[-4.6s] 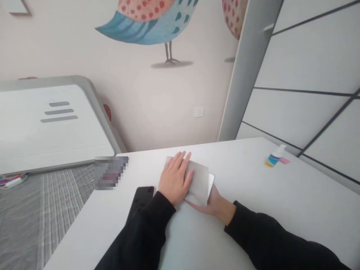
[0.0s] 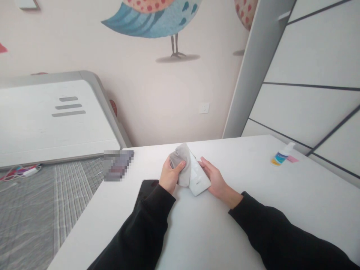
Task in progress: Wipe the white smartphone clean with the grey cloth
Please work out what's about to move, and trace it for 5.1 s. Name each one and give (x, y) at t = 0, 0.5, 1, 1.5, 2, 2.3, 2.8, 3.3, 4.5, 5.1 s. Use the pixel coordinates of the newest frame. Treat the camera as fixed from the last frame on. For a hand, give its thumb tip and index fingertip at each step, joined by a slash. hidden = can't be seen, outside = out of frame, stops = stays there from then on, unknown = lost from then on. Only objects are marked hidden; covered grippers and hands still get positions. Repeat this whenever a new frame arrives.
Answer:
white smartphone: (195, 173) (195, 172) (195, 172) (194, 171) (192, 175) (195, 173) (192, 172) (196, 169) (208, 175) (211, 182)
grey cloth: (182, 164) (182, 164) (182, 162) (180, 165) (179, 162) (183, 161) (180, 164) (184, 162) (201, 186) (204, 189)
left hand: (188, 160)/(183, 155) (189, 160)/(184, 155) (187, 159)/(182, 154) (181, 155)/(180, 155) (177, 154)/(178, 157) (190, 161)/(185, 154) (178, 153)/(179, 155) (187, 157)/(185, 164) (206, 174)/(202, 174) (209, 179)/(205, 177)
right hand: (198, 158)/(189, 164) (199, 158)/(190, 164) (199, 157)/(190, 163) (198, 158)/(192, 166) (190, 168)/(189, 171) (195, 164)/(192, 165) (192, 165)/(191, 170) (196, 161)/(203, 170) (206, 151)/(196, 150) (200, 163)/(193, 154)

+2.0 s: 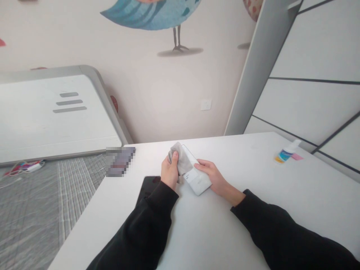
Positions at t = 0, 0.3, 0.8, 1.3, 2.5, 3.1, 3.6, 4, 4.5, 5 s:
white smartphone: (194, 172) (197, 170) (194, 169) (198, 165) (210, 172) (213, 179) (212, 179) (209, 191) (212, 172) (205, 172)
grey cloth: (181, 159) (184, 158) (181, 161) (186, 159) (203, 182) (206, 186) (205, 184) (202, 181) (205, 186) (205, 186)
left hand: (179, 151)/(180, 153) (192, 157)/(187, 151) (179, 150)/(181, 151) (189, 154)/(187, 160) (208, 171)/(204, 171) (212, 176)/(207, 173) (212, 174)/(206, 171) (199, 164)/(202, 168) (214, 178)/(210, 177) (213, 177)/(209, 177)
right hand: (192, 165)/(191, 167) (197, 160)/(194, 162) (194, 162)/(193, 167) (199, 157)/(205, 167) (208, 148)/(198, 146) (202, 160)/(196, 151) (201, 158)/(193, 153) (201, 156)/(190, 158) (212, 148)/(210, 149) (209, 151)/(204, 153)

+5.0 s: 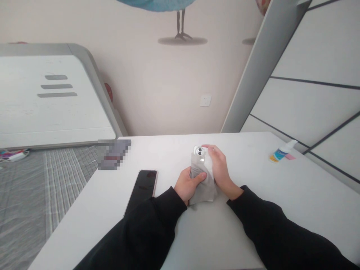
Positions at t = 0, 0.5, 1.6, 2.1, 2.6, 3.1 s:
white smartphone: (202, 168) (198, 178) (193, 169) (196, 165) (193, 164) (194, 161)
grey cloth: (202, 182) (195, 171) (189, 165) (190, 158) stops
left hand: (211, 173)/(206, 173) (198, 158)/(197, 161) (185, 149)/(183, 153) (176, 148)/(171, 149) (186, 154)/(177, 143) (191, 158)/(182, 145)
right hand: (209, 147)/(203, 150) (202, 149)/(194, 145) (197, 152)/(195, 159) (203, 147)/(198, 154) (198, 154)/(192, 150) (201, 155)/(195, 148)

